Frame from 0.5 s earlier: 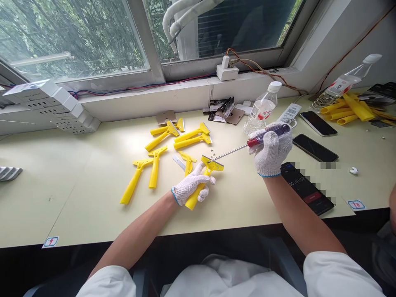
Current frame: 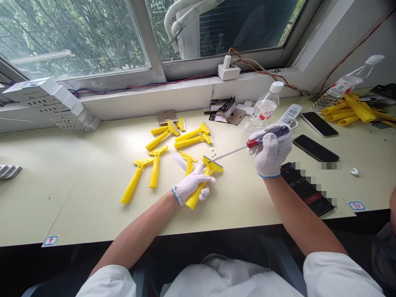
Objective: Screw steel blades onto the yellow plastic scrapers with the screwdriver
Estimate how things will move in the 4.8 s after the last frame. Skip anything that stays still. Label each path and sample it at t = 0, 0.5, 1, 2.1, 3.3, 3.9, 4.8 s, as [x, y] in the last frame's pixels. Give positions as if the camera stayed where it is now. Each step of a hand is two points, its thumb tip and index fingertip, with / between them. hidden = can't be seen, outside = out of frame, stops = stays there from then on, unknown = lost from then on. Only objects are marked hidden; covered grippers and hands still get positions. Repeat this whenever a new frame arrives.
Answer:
red and purple handled screwdriver: [250, 144] [249, 144] [243, 152] [238, 158] [255, 150] [250, 151] [228, 142]
yellow plastic clamp plate: [213, 166] [212, 166] [212, 168] [212, 172] [214, 170] [213, 170] [213, 175]
left hand: [213, 179]/[212, 163] [213, 179]/[212, 163] [212, 180]/[212, 169] [211, 182]/[212, 172] [212, 173]/[211, 172] [212, 173]/[211, 172] [212, 177]/[209, 176]
right hand: [267, 133]/[269, 133] [264, 133]/[266, 133] [255, 147]/[259, 141] [245, 156]/[252, 151] [270, 143]/[279, 137] [262, 145]/[271, 138] [227, 123]/[239, 131]

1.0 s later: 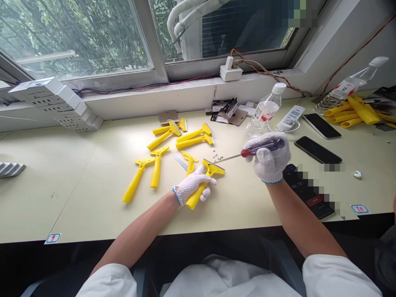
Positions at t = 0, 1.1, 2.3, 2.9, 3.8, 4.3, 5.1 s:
red and purple handled screwdriver: [245, 153] [240, 159] [256, 151] [252, 152] [230, 142] stops
right hand: [257, 148]/[261, 143] [248, 157]/[254, 152] [272, 144]/[281, 139] [265, 146]/[274, 139] [229, 124]/[242, 132] [231, 133]/[234, 133] [230, 132]/[239, 133]

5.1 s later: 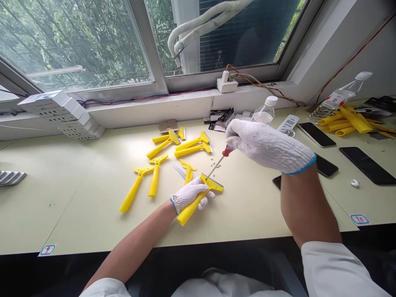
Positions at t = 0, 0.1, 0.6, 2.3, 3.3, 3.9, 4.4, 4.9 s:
yellow plastic scraper: [196, 203] [196, 203] [196, 202] [196, 205] [201, 192] [201, 193] stops
yellow plastic clamp plate: [212, 185] [212, 185] [213, 185] [212, 185] [216, 175] stops
left hand: [211, 187]/[209, 185] [211, 187]/[210, 184] [210, 188]/[212, 183] [211, 188]/[212, 185] [216, 179]/[215, 176] stops

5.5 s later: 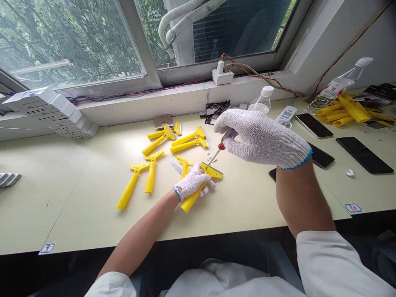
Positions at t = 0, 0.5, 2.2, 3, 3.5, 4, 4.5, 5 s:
yellow plastic scraper: [197, 191] [197, 192] [197, 200] [195, 197] [192, 190] [192, 191] stops
red and purple handled screwdriver: [222, 146] [221, 145] [229, 140] [235, 139] [238, 133] [232, 137] [226, 141] [223, 149]
yellow plastic clamp plate: [212, 172] [212, 171] [211, 176] [210, 173] [203, 169] [204, 169] [204, 169] [200, 169]
left hand: [213, 178]/[206, 172] [215, 179]/[205, 171] [215, 185]/[215, 182] [211, 180]/[211, 181] [206, 173]/[208, 174] [206, 174]/[207, 176] [206, 174]/[208, 174] [205, 173]/[204, 172]
right hand: [226, 138]/[219, 135] [223, 134]/[219, 130] [227, 126]/[228, 122] [233, 125]/[233, 123] [241, 112]/[238, 109] unknown

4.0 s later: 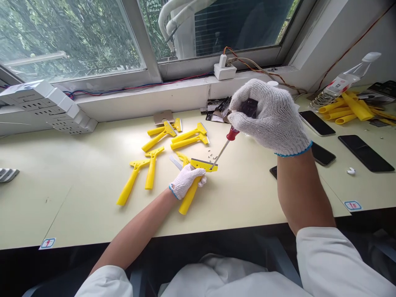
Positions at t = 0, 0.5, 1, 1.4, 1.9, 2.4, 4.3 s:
red and purple handled screwdriver: [234, 133] [228, 137] [226, 145] [224, 153] [229, 149] [225, 146] hidden

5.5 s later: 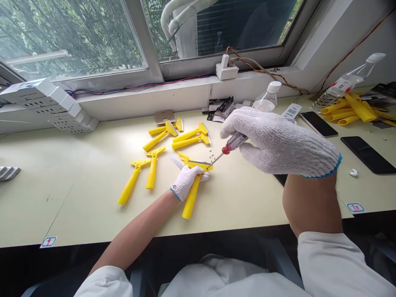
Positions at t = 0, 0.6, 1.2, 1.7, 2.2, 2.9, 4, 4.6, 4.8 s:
yellow plastic scraper: [193, 191] [194, 191] [193, 191] [193, 191] [195, 190] [191, 186] [185, 180] [189, 187] [189, 189]
red and purple handled screwdriver: [226, 150] [224, 150] [226, 147] [227, 145] [240, 153] [232, 161] stops
yellow plastic clamp plate: [200, 167] [200, 166] [200, 166] [200, 166] [200, 166] [194, 162] [186, 158] [192, 164] [193, 165]
left hand: [205, 170]/[204, 168] [205, 170]/[204, 167] [205, 170]/[204, 167] [204, 170]/[204, 167] [204, 169]/[203, 164] [199, 166]/[197, 162] [192, 161]/[189, 157] [200, 168]/[200, 159] [201, 168]/[202, 162]
right hand: [231, 143]/[223, 140] [225, 141]/[230, 138] [226, 136]/[229, 135] [233, 128]/[230, 130] [237, 135]/[236, 136] [219, 162]/[223, 162] [203, 185]/[198, 166] [208, 165]/[203, 167] [206, 166]/[203, 169]

